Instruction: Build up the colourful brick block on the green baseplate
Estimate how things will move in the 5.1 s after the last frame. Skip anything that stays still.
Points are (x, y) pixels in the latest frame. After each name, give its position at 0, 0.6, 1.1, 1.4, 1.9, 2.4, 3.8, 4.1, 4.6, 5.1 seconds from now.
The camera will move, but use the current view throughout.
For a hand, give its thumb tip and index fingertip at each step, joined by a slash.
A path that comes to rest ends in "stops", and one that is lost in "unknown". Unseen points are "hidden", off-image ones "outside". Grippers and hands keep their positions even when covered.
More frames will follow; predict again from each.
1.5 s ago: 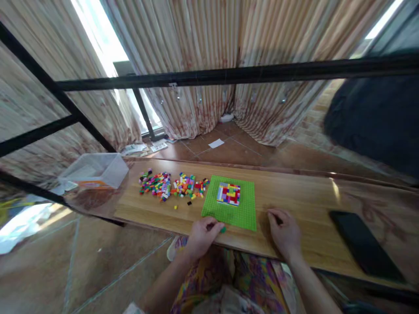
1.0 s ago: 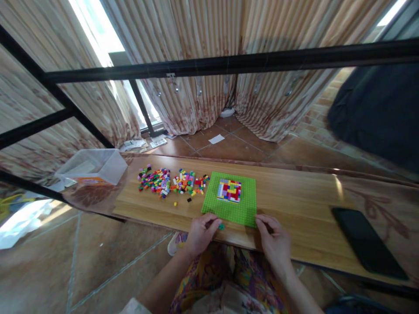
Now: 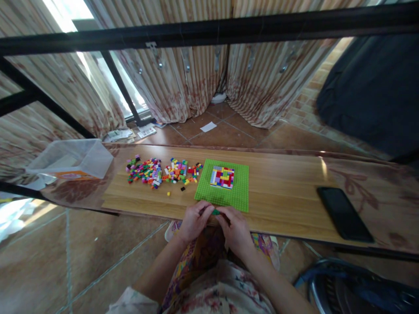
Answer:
dark green brick: (215, 212) (229, 182) hidden hidden hidden hidden (226, 183) stops
left hand: (213, 208)/(215, 212) (212, 207)/(215, 207) (212, 208)/(215, 208) (212, 208)/(215, 208) (212, 208)/(215, 209) (212, 208)/(215, 209) (210, 210)/(212, 203) (210, 219)/(212, 212) (222, 203)/(223, 187) (220, 203)/(224, 188)
right hand: (218, 216)/(215, 211) (227, 183)/(225, 181) (230, 183)/(227, 182) (232, 182)/(228, 182) (232, 182)/(229, 182) (230, 182)/(228, 182) (237, 211)/(232, 206) (238, 219)/(234, 213) (227, 201)/(228, 187) (227, 202)/(227, 188)

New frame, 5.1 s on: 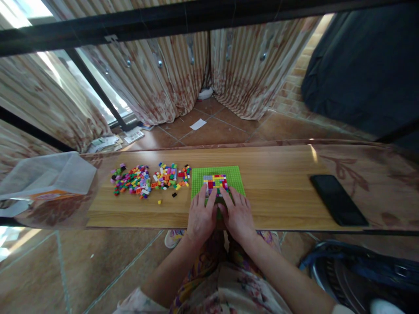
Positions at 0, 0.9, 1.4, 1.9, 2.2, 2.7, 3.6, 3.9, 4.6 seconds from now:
black brick: (174, 194) (174, 194) (174, 194) (174, 194) (174, 194) (174, 194) (174, 194) (174, 195) (199, 200)
left hand: (215, 205)/(216, 189) (210, 208)/(208, 189) (236, 205)/(224, 179) (236, 208)/(223, 180) (235, 208)/(225, 181) (233, 208)/(228, 185) (173, 200)/(171, 191) (172, 199)/(175, 195) (197, 204)/(200, 204)
right hand: (222, 204)/(220, 189) (249, 195)/(249, 185) (257, 191)/(257, 184) stops

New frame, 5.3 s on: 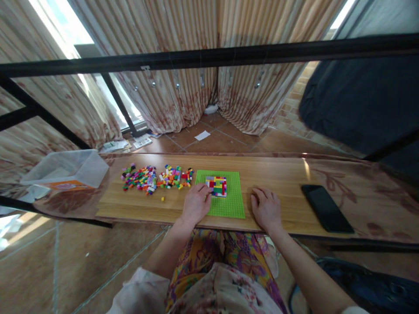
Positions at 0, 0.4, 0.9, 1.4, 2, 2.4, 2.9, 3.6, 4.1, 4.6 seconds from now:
left hand: (209, 194)/(213, 193) (208, 194)/(212, 193) (208, 197)/(214, 191) (208, 200)/(212, 190) (208, 204)/(213, 190) (184, 201)/(183, 189) (178, 193)/(182, 187) (174, 185)/(175, 182) (168, 186)/(173, 181) (177, 190)/(180, 183)

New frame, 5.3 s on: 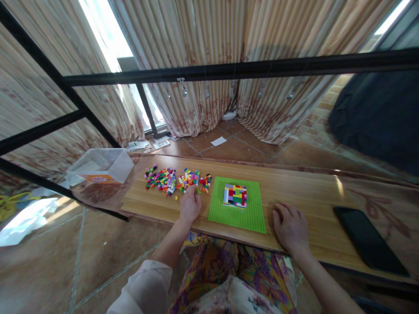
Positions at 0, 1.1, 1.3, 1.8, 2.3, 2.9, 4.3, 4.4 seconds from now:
lime green brick: hidden hidden hidden (217, 210) (239, 228) hidden (200, 204) (200, 204)
left hand: (195, 195)/(199, 187) (193, 194)/(198, 190) (193, 194)/(198, 189) (217, 215)/(217, 204) (233, 232)/(238, 218) (230, 231)/(232, 219) (171, 194)/(169, 198) (175, 195)/(172, 198)
right hand: (275, 212)/(275, 206) (276, 212)/(275, 206) (275, 212)/(275, 205) (269, 217)/(266, 210) (237, 229)/(231, 221) (253, 222)/(249, 220) (209, 194)/(206, 192) (208, 192)/(205, 191)

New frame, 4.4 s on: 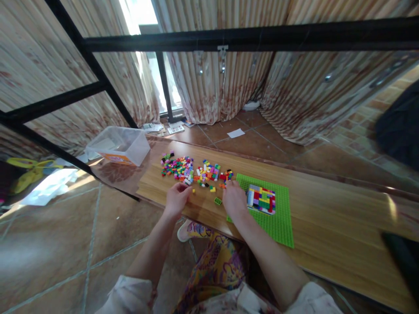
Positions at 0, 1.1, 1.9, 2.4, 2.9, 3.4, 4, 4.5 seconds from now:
small yellow brick: (194, 191) (242, 220) (276, 228) hidden hidden hidden hidden hidden
bunch of small colourful bricks: hidden (238, 229) (245, 241) hidden hidden hidden hidden (253, 229)
left hand: (194, 187)/(190, 189) (243, 209)/(247, 223) (257, 235)/(255, 234) (262, 218)/(265, 209) (266, 220)/(268, 208) (268, 221)/(268, 209) (267, 221)/(270, 212) (263, 215)/(261, 223)
right hand: (228, 189)/(224, 186) (249, 223)/(243, 215) (278, 229)/(275, 225) (272, 211)/(262, 200) (277, 209)/(278, 198) (271, 206)/(272, 197) (269, 205)/(269, 196) (274, 225)/(268, 219)

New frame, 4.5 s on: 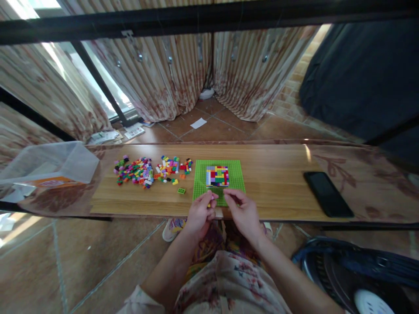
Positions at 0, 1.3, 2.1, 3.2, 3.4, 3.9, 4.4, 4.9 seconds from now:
left hand: (214, 191)/(217, 198) (219, 192)/(221, 185) (220, 193)/(222, 184) (221, 192)/(222, 184) (222, 192)/(222, 184) (202, 188)/(212, 190) stops
right hand: (226, 196)/(222, 193) (221, 184)/(218, 187) (227, 180)/(228, 178) (224, 179)/(226, 176) (224, 179)/(226, 176) (230, 185)/(228, 183) (215, 204)/(209, 202) (214, 207)/(211, 206)

